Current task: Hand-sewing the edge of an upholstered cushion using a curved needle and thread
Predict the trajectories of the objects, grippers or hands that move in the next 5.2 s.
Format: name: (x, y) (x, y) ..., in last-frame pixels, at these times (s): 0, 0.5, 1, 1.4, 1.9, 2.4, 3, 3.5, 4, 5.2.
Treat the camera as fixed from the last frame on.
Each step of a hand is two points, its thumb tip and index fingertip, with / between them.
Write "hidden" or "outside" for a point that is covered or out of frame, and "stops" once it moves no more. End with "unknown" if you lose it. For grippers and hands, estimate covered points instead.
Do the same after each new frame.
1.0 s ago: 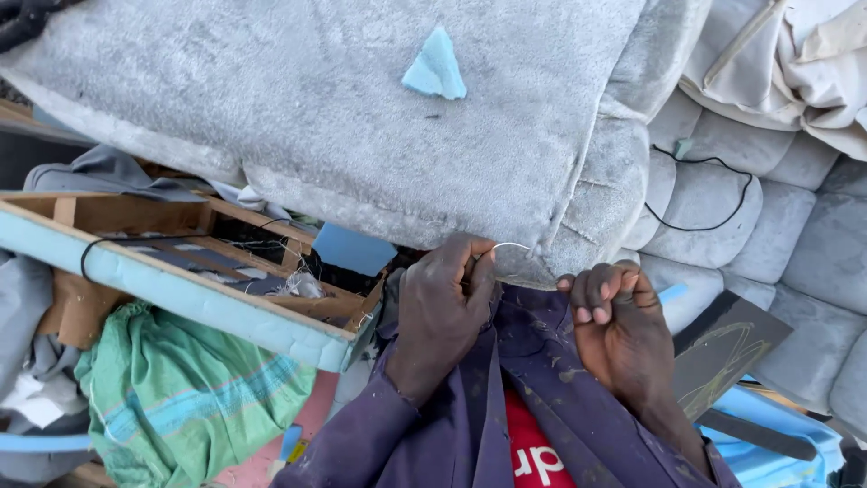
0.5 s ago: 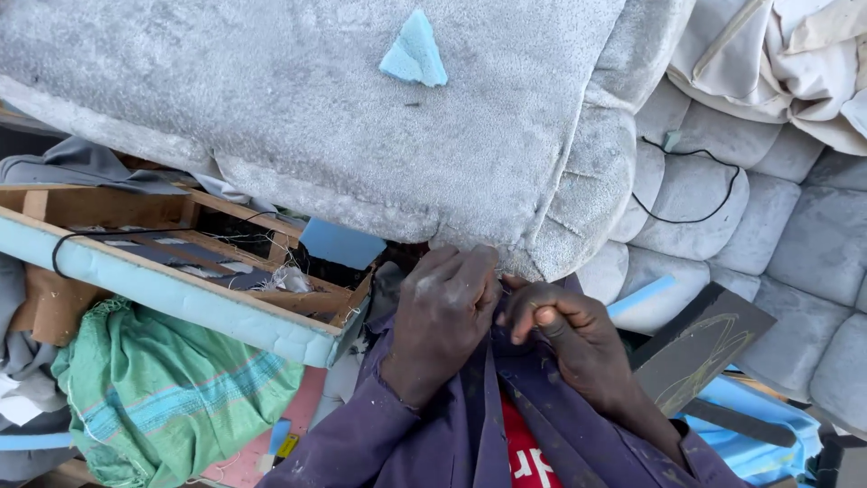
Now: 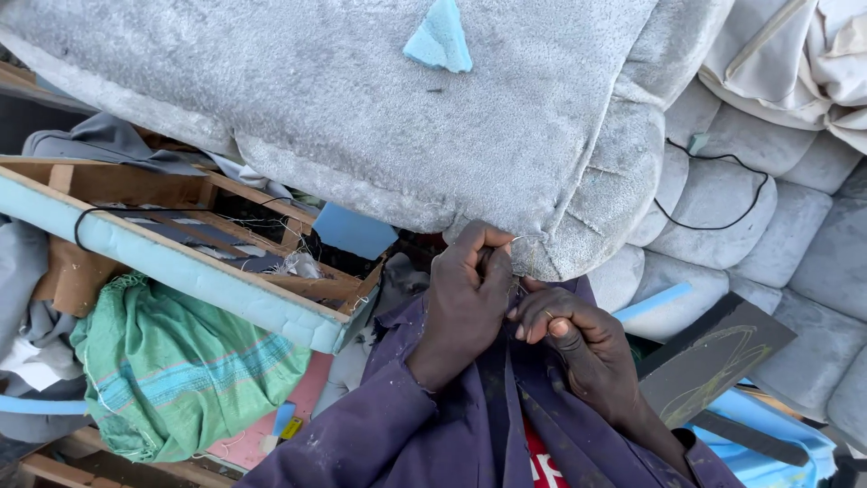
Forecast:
curved metal needle: (513, 240) (518, 238) (523, 243) hidden hidden hidden (508, 260) (534, 248) (530, 259) (548, 252)
tan sewing thread: hidden hidden hidden (521, 302) (498, 310) (476, 319) (557, 279) (550, 282) (552, 285) (553, 315)
left hand: (504, 250)/(514, 249) (499, 254)/(509, 248) (517, 248)/(528, 245) (514, 246)/(526, 248) (592, 264)/(591, 259) (443, 316)/(449, 333) (478, 272)/(490, 262) (503, 265)/(507, 264) (519, 274)/(529, 272) (543, 268)/(554, 271)
right hand: (554, 318)/(527, 338) (546, 311)/(521, 333) (530, 328)/(508, 323) (631, 251)/(597, 256) (606, 274)/(630, 297) (540, 303)/(511, 281) (669, 239)/(628, 268) (652, 247)/(624, 281) (652, 246)/(627, 282) (650, 238)/(625, 282)

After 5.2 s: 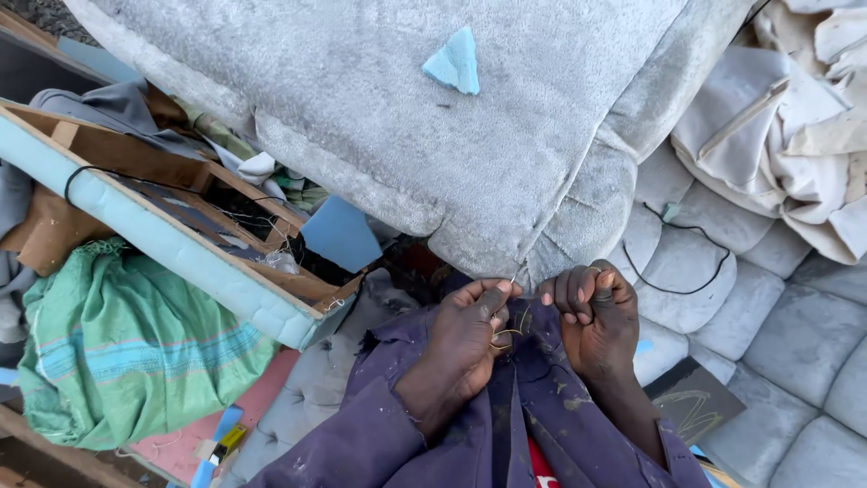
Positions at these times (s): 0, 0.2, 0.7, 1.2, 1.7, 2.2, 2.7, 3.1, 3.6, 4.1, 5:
curved metal needle: (518, 272) (525, 255) (512, 278) (516, 275) (534, 251) (524, 265) (549, 232) (576, 198) (496, 233) (417, 268) hidden
tan sewing thread: (513, 329) (533, 308) (516, 320) (512, 325) (547, 319) (534, 295) (537, 293) (564, 289) (533, 300) (501, 311) (507, 282)
left hand: (510, 287)/(521, 291) (526, 261)/(541, 269) (502, 303)/(507, 299) (509, 282)/(512, 287) (528, 264)/(537, 270) (520, 274)/(536, 276) (532, 259)/(534, 239) (554, 199)/(550, 207) (532, 188)/(528, 225) (430, 283)/(450, 294) (427, 252)/(438, 253)
right hand: (607, 268)/(582, 305) (612, 270)/(589, 304) (611, 268)/(590, 295) (610, 268)/(589, 297) (616, 262)/(592, 293) (611, 279)/(583, 300) (602, 284)/(573, 302) (546, 311)/(542, 290) (540, 297)/(505, 292) (600, 250)/(579, 266) (572, 249)/(575, 288)

